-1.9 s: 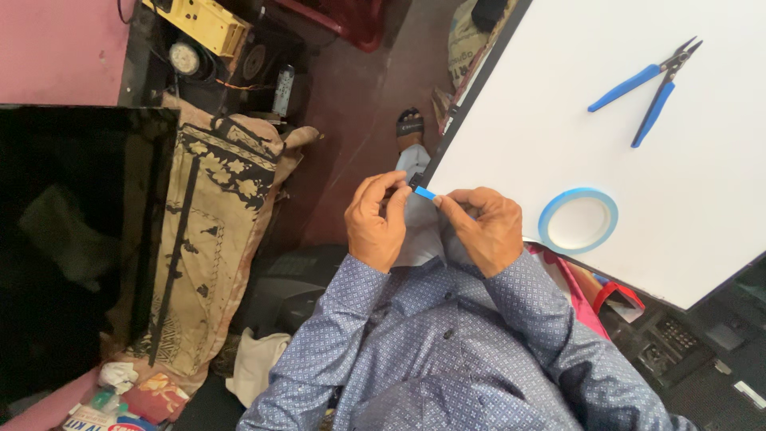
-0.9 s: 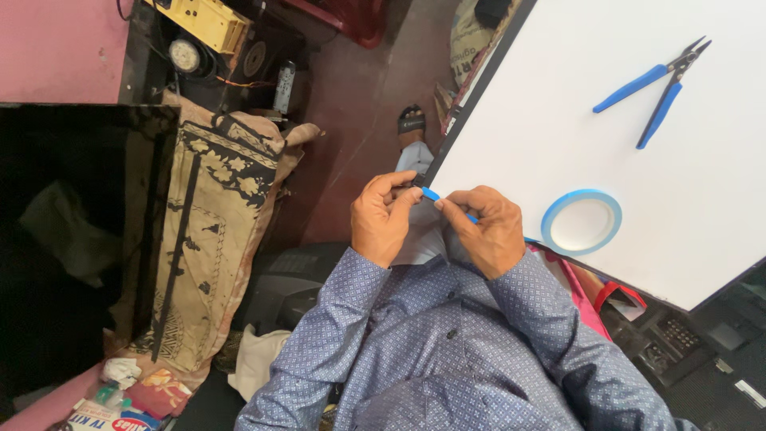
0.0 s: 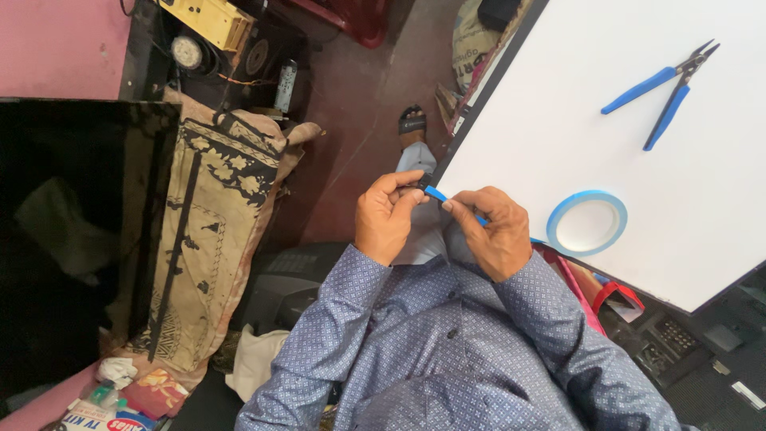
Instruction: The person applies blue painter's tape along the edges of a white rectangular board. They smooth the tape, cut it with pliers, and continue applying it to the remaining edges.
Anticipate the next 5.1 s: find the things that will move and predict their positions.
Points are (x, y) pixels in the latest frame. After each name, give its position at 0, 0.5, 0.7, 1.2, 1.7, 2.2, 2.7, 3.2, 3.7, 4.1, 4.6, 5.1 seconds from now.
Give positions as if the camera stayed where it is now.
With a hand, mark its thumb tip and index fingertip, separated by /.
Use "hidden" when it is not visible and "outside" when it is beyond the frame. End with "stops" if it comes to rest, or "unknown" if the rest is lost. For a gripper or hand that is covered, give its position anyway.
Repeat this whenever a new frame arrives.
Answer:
strip of blue tape: (440, 198) (439, 198) (439, 197) (439, 191) (438, 189) (434, 188) (458, 191) (458, 181) (452, 173) (447, 175) (451, 171) (451, 169)
left hand: (419, 193)/(421, 174) (427, 190)/(419, 176) (426, 188)/(421, 175) (426, 183)/(421, 169) (426, 180)/(421, 167) (421, 178)/(414, 167) (429, 169)/(421, 161) (433, 163)/(425, 154) (429, 158)/(420, 150) (421, 159)/(414, 151) (425, 156)/(417, 148) (426, 154)/(419, 146)
right hand: (450, 206)/(452, 202) (446, 205)/(450, 204) (446, 204)/(451, 202) (448, 197)/(454, 197) (448, 193)/(455, 196) (442, 192)/(454, 193) (472, 186)/(469, 191) (477, 194)/(483, 188) (471, 185)/(489, 192) (468, 182)/(485, 190) (469, 179)/(486, 189) (472, 177)/(493, 182)

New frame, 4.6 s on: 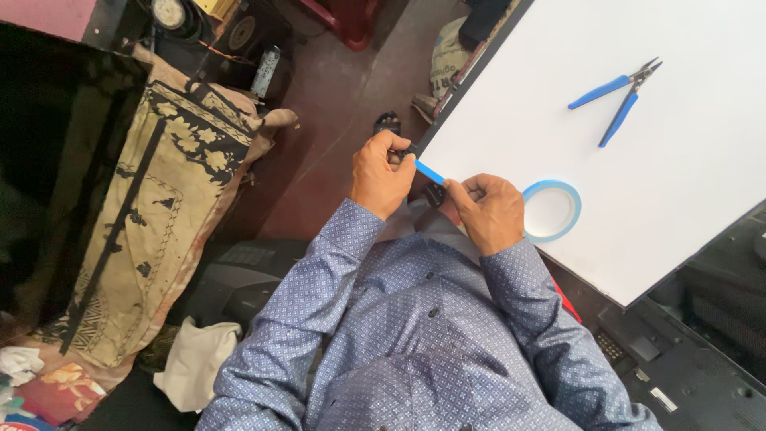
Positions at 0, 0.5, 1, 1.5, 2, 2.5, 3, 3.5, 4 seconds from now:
roll of blue tape: (548, 211) (548, 211) (548, 211) (555, 210) (556, 227) (577, 256) (592, 292) (640, 331) (676, 365)
strip of blue tape: (432, 174) (432, 171) (445, 183) (435, 167) (435, 184) (455, 201) (458, 207) (487, 223) (518, 232)
left hand: (412, 155)/(406, 146) (413, 153)/(408, 145) (406, 152)/(400, 145) (396, 133)/(394, 129) (409, 165)/(414, 171) (402, 168)/(408, 175) (399, 164)/(405, 172) (416, 159)/(420, 167) (450, 152)/(450, 164)
right hand: (448, 182)/(460, 197) (450, 182)/(466, 193) (488, 201)/(504, 198) (516, 243)/(530, 224) (521, 252)/(530, 240) (538, 252)/(546, 244) (548, 274)/(553, 277) (596, 314)/(607, 336) (631, 352)/(630, 358)

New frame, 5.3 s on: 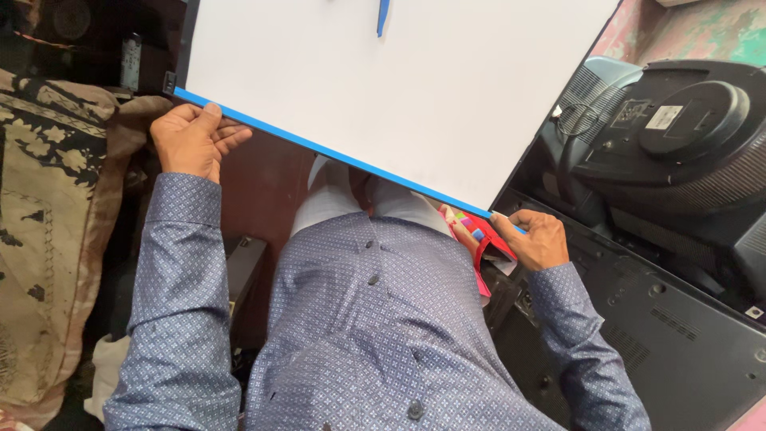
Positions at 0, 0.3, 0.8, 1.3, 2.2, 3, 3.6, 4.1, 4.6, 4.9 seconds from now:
roll of blue tape: (512, 226) (512, 229) (514, 228) (510, 229) (510, 231) (509, 229) (507, 218) (491, 212) (512, 219) hidden
strip of blue tape: (333, 153) (334, 154) (334, 153) (334, 151) (335, 153) (337, 155) (351, 174) (347, 170) (335, 141) (340, 152)
left hand: (212, 101)/(222, 111) (215, 99)/(223, 110) (213, 99)/(221, 110) (214, 96)/(222, 107) (215, 96)/(225, 106) (218, 101)/(225, 112) (224, 153)/(233, 162) (235, 157)/(237, 154) (425, 221)/(429, 211) (463, 234)/(452, 239)
right hand: (495, 218)/(504, 230) (492, 219)/(503, 231) (495, 217)/(505, 229) (491, 220)/(500, 232) (491, 221)/(502, 232) (492, 220)/(504, 229) (487, 213)/(502, 215) (473, 209)/(487, 209) (495, 216)/(499, 217) (504, 224)/(506, 221)

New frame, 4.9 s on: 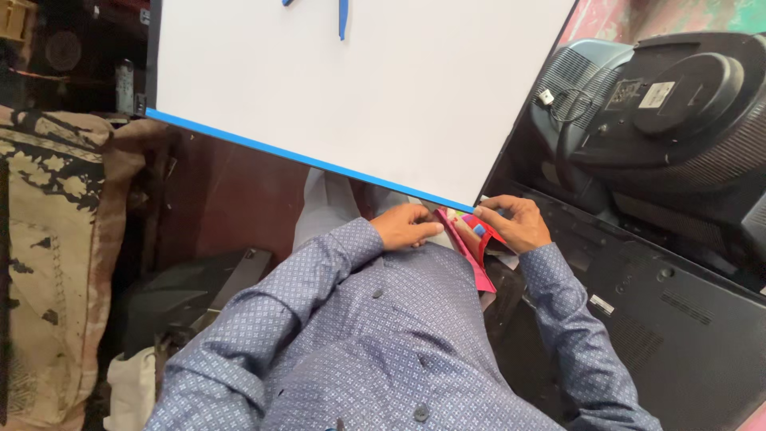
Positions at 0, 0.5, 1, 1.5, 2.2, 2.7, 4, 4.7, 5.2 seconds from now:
roll of blue tape: hidden hidden hidden hidden (437, 224) (413, 233) hidden hidden hidden
blue-handled cutting pliers: (332, 8) (332, 8) (332, 8) (332, 8) (262, 55) (239, 49) (397, 167) (385, 185) (385, 180)
left hand: (440, 228)/(432, 235) (437, 222)/(427, 206) (476, 224)/(469, 207) (453, 201)/(459, 201) (424, 215)/(435, 211) (397, 227)/(391, 216) (386, 222)/(392, 214) (383, 221)/(396, 213) (379, 224)/(395, 218)
right hand: (479, 212)/(481, 209) (481, 212)/(483, 214) (478, 202)/(476, 204) (456, 200)/(452, 203) (237, 66)/(265, 71) (235, 102)/(224, 93) (397, 197)/(360, 202) (379, 222)/(366, 216) (377, 212)/(377, 198)

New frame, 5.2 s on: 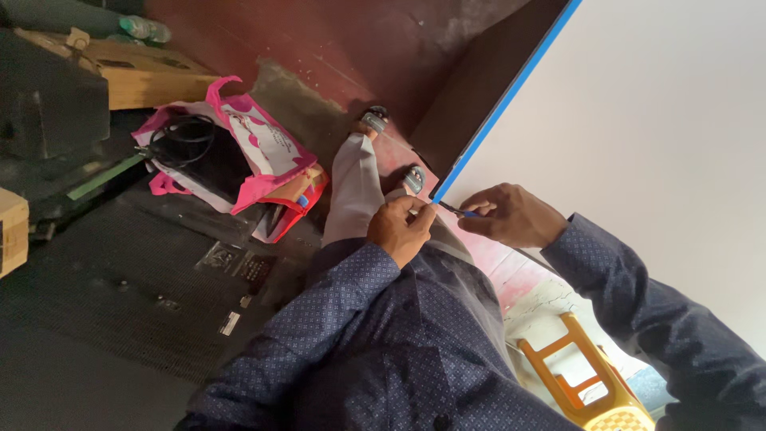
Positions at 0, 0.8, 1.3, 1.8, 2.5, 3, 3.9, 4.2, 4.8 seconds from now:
roll of blue tape: hidden hidden hidden hidden hidden hidden (457, 205) (459, 186) (543, 173)
blue-handled cutting pliers: (467, 213) (467, 211) (465, 211) (467, 213) (467, 212) (468, 211) (596, 171) stops
left hand: (435, 207)/(429, 219) (440, 210)/(432, 223) (438, 212)/(433, 222) (440, 213)/(434, 224) (437, 212)/(433, 223) (436, 213)/(431, 222) (472, 220)/(466, 159) (483, 197)/(480, 199) (426, 64)/(424, 71)
right hand: (465, 224)/(463, 212) (464, 222)/(457, 208) (463, 221)/(461, 213) (467, 223)/(469, 213) (465, 220)/(462, 210) (464, 229)/(462, 209) (536, 220)/(554, 192) (454, 236)/(476, 202) (532, 194)/(542, 178)

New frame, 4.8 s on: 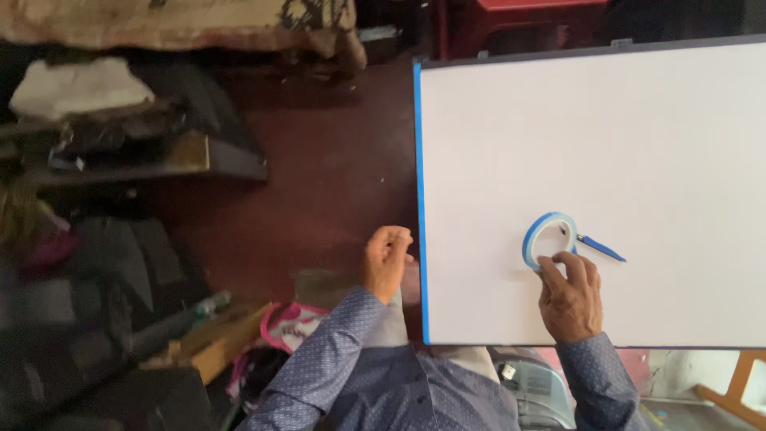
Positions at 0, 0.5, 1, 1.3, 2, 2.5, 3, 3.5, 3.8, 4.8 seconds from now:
left hand: (405, 232)/(407, 233) (407, 98)/(420, 111) (396, 120)/(416, 133) (397, 130)/(415, 139) (394, 129)/(414, 135) (390, 127)/(407, 130) (392, 148)/(408, 144) (404, 223)/(413, 201) (421, 230)/(428, 205) (433, 271)/(437, 255)
right hand: (544, 274)/(541, 259) (464, 208)/(456, 179) (432, 122)/(423, 103) (421, 103)/(429, 108) (411, 119)/(419, 125) (406, 164)/(412, 170) (408, 220)/(411, 225) (413, 270)/(416, 274) (426, 299)/(429, 303) (475, 357)/(477, 357)

